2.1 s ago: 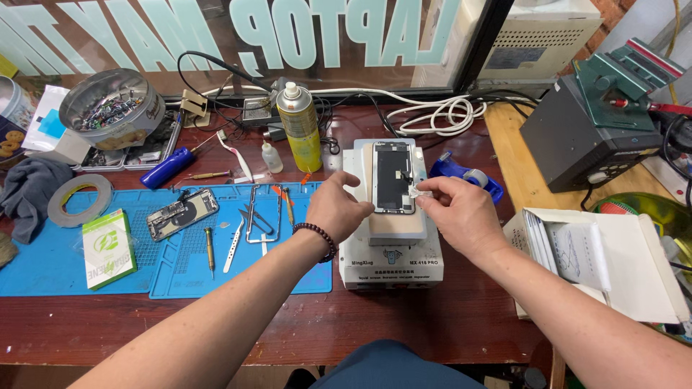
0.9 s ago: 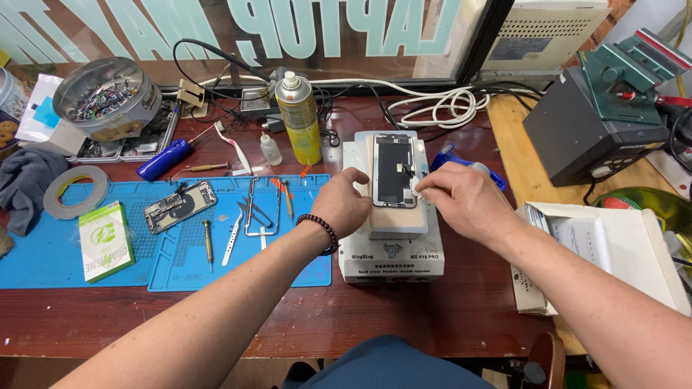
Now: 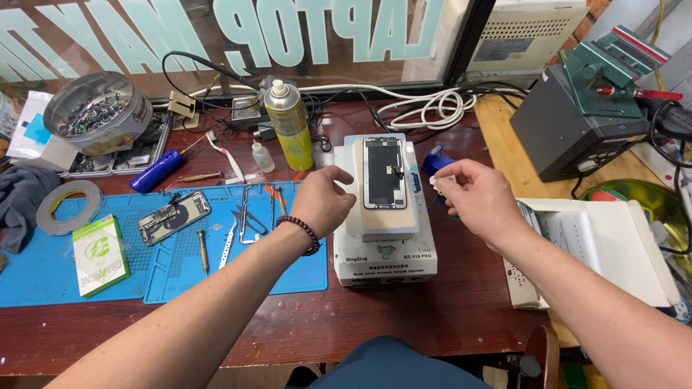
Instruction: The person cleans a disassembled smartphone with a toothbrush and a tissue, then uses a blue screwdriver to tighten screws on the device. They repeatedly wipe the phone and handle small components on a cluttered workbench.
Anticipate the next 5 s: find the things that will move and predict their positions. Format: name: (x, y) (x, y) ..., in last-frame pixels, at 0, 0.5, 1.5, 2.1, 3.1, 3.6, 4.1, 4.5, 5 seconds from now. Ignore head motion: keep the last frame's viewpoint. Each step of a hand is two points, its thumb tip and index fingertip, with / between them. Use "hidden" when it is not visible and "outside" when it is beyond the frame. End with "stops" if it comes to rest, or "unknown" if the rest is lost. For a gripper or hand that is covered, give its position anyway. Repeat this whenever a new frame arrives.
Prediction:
small white tissue: (439, 183) (427, 200) (409, 149) (406, 154) (351, 143) (357, 147) (359, 152) (360, 161) (361, 172)
left hand: (349, 196)/(347, 181) (417, 201)/(416, 201) (358, 187)/(355, 186) (361, 188)/(358, 190) (355, 138)/(358, 136) (355, 148)/(353, 146) (354, 153)/(360, 154) (353, 166)/(360, 169) (355, 163)/(361, 164)
right hand: (436, 183)/(435, 179) (419, 213)/(416, 192) (412, 142)/(411, 141) (405, 150)/(406, 148) (390, 135)/(381, 122) (420, 192)/(413, 191) (405, 200)/(405, 190) (405, 200)/(403, 193) (405, 198)/(401, 197)

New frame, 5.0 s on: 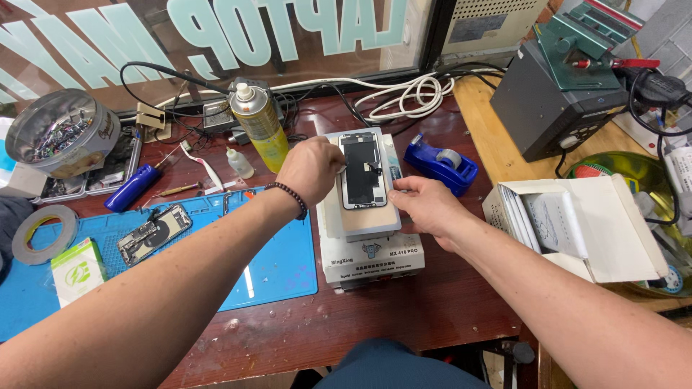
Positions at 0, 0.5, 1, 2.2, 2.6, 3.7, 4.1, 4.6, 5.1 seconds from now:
small white tissue: (342, 170) (337, 168) (332, 179) (332, 175) (331, 179) (241, 103) (246, 102) (260, 106) (258, 105)
left hand: (335, 161)/(342, 161) (340, 159)/(331, 163) (341, 167)/(328, 175) (342, 165)/(329, 173) (340, 168)/(328, 175) (239, 95)/(238, 96) (248, 98)/(247, 99) (258, 98)/(258, 102) (258, 97)/(256, 102)
right hand: (389, 192)/(385, 191) (389, 193)/(385, 193) (388, 193)/(384, 193) (388, 195)/(384, 196) (388, 194)/(385, 195) (410, 175)/(406, 180) (321, 105)/(306, 79) (287, 116)/(256, 91) (287, 115)/(256, 91)

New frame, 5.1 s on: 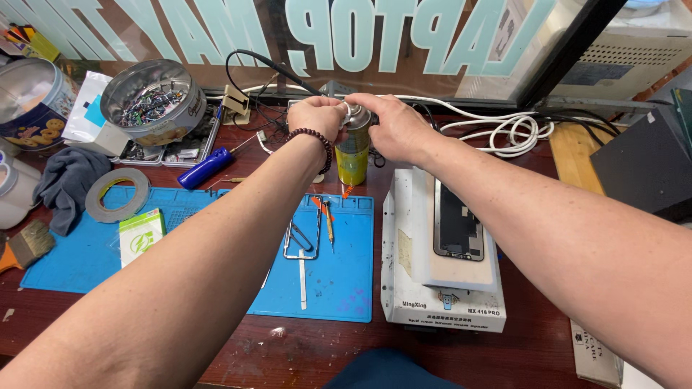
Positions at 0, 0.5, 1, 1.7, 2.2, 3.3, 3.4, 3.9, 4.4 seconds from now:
small white tissue: (345, 111) (345, 110) (399, 198) (411, 188) (404, 205) (401, 203) (403, 198) (403, 196) (402, 185)
left hand: (348, 104)/(344, 108) (344, 104)/(343, 107) (410, 189)/(407, 189) (416, 181)/(410, 180) (411, 197)/(400, 200) (411, 195)/(398, 198) (412, 190)/(398, 191) (413, 189)/(400, 188) (413, 178)/(399, 178)
right hand: (376, 130)/(350, 99) (378, 123)/(356, 91) (508, 222)/(499, 217) (462, 257)/(463, 237) (457, 255)/(459, 237) (459, 255)/(456, 242) (473, 242)/(453, 246) (484, 236)/(454, 247) (482, 236)/(452, 247)

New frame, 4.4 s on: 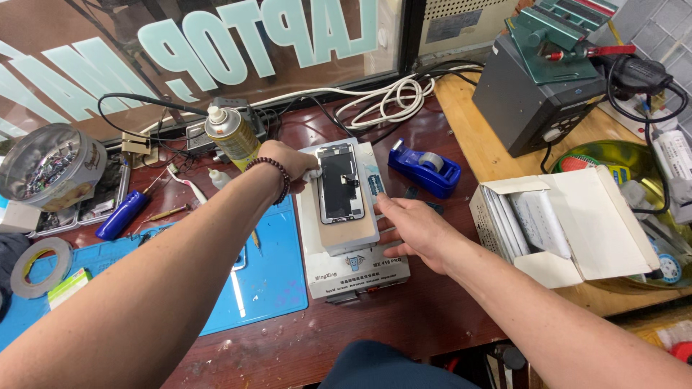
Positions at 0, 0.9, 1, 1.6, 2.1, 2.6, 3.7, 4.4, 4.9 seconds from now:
small white tissue: (313, 174) (314, 195) (315, 203) (314, 176) (317, 202) (315, 194) (317, 210) (314, 203) (381, 200)
left hand: (320, 165)/(308, 169) (324, 184)/(314, 191) (323, 193)/(313, 198) (323, 164)/(313, 169) (325, 193)/(314, 198) (325, 186)/(313, 190) (325, 201)/(315, 205) (313, 189)/(309, 193) (331, 206)/(334, 200)
right hand: (381, 197)/(366, 215) (382, 196)/(368, 216) (382, 196)/(366, 215) (383, 196)/(369, 215) (383, 196)/(368, 218) (383, 196)/(369, 216) (384, 196)/(371, 217) (392, 186)/(388, 189) (379, 192)/(378, 182)

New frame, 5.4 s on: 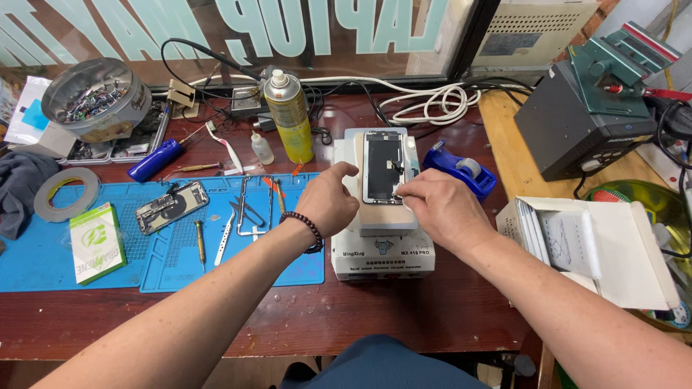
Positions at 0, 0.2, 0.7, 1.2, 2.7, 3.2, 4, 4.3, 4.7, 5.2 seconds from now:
left hand: (346, 202)/(353, 173) (346, 201)/(354, 173) (347, 203)/(356, 174) (347, 202)/(358, 173) (341, 205)/(355, 175) (341, 199)/(353, 173) (369, 207)/(359, 168) (379, 206)/(368, 167) (377, 205)/(365, 162) (367, 206)/(346, 159)
right hand: (408, 199)/(400, 194) (409, 195)/(401, 194) (410, 194)/(401, 194) (409, 195)/(399, 196) (409, 197)/(399, 195) (406, 196)/(399, 192) (408, 191)/(402, 185) (419, 192)/(411, 182) (418, 191)/(411, 182) (408, 190)/(399, 184)

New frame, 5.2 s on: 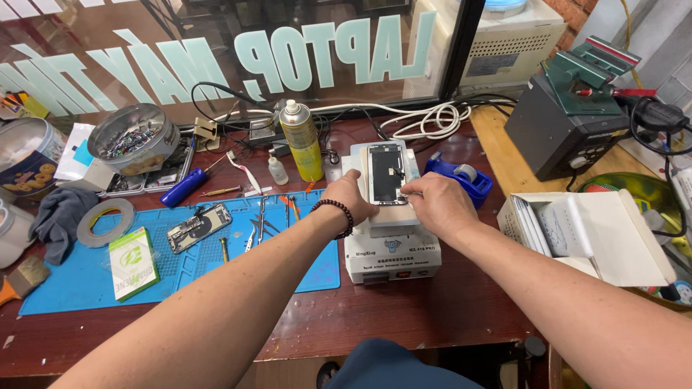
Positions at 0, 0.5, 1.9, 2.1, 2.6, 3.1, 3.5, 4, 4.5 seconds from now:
small white tissue: (401, 193) (414, 193) (415, 191) (404, 198) (405, 197) (405, 194) (405, 191) (404, 187) (382, 195)
left hand: (375, 214)/(353, 174) (373, 215)/(350, 176) (373, 219)/(358, 177) (376, 218)/(363, 176) (376, 219)/(362, 177) (380, 216)/(364, 176) (374, 216)/(375, 182) (375, 216)/(372, 189) (371, 188)/(378, 198)
right hand: (412, 195)/(403, 192) (419, 193)/(415, 188) (423, 192)/(417, 188) (416, 203)/(411, 202) (418, 197)/(413, 201) (390, 204)/(385, 205) (414, 192)/(409, 189) (411, 192)/(407, 189) (384, 194)/(386, 191)

